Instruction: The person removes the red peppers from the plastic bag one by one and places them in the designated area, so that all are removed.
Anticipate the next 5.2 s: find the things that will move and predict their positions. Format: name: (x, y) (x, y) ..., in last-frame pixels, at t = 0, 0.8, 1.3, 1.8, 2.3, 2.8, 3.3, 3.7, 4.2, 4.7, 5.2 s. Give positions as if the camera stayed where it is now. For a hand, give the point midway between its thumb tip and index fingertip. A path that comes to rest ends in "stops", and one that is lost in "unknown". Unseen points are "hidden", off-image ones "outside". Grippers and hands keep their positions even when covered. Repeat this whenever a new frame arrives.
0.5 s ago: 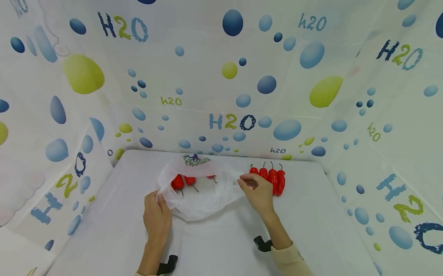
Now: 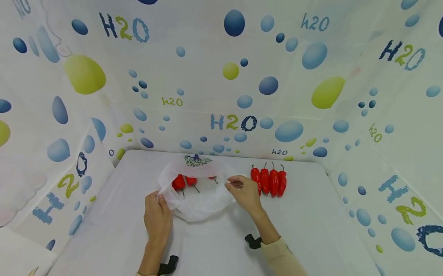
right hand: (222, 182) (212, 179) (208, 180) (205, 178) (206, 178) (207, 178) (208, 178) (209, 177) (213, 177) (217, 179) (220, 185)

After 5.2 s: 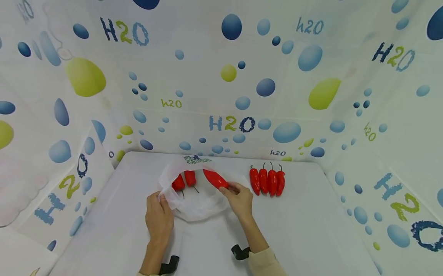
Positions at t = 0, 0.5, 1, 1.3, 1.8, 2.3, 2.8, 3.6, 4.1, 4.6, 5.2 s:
red pepper: (215, 179) (226, 182) (240, 184) (249, 189) (257, 195) (262, 200) (266, 203) (263, 207) (261, 207) (259, 207) (256, 207)
right hand: (219, 185) (230, 191) (242, 195) (249, 200) (256, 207) (259, 212) (262, 216) (259, 219) (257, 220) (257, 219) (261, 209)

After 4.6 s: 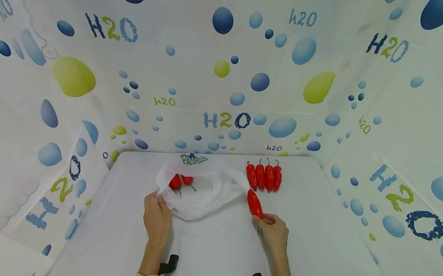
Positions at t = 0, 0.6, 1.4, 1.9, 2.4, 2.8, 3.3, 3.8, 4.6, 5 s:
right hand: (255, 215) (258, 205) (243, 195) (219, 193) (203, 193) (198, 188) (194, 185) (191, 181) (184, 181) (184, 183)

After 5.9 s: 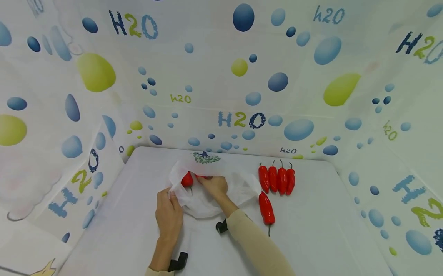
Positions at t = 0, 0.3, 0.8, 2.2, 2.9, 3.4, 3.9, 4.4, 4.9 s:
red pepper: (202, 176) (203, 176) (204, 176) (206, 178) (213, 180) (220, 184) (228, 185) (243, 186) (258, 191)
right hand: (198, 180) (199, 179) (200, 179) (205, 185) (212, 190) (219, 194) (228, 197) (241, 197) (256, 201)

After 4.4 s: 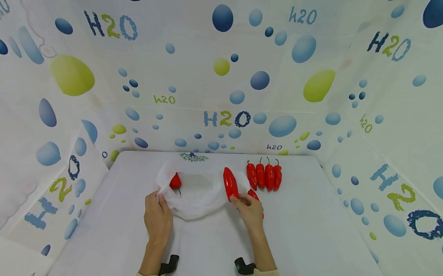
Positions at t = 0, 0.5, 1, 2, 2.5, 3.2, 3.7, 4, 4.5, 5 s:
red pepper: (230, 184) (246, 188) (260, 191) (266, 198) (264, 202) (264, 203) (263, 206) stops
right hand: (229, 196) (244, 199) (257, 200) (264, 210) (262, 212) (264, 210) (264, 201) (261, 193) (247, 186) (222, 187)

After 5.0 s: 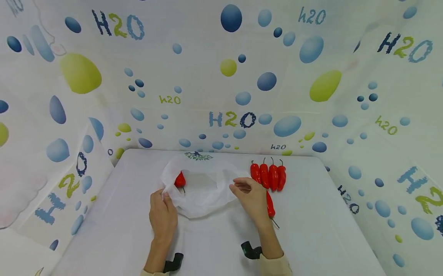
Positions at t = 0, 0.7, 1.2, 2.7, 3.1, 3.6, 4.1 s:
right hand: (227, 183) (211, 181) (203, 179) (186, 177) (183, 178) (180, 177) (175, 180)

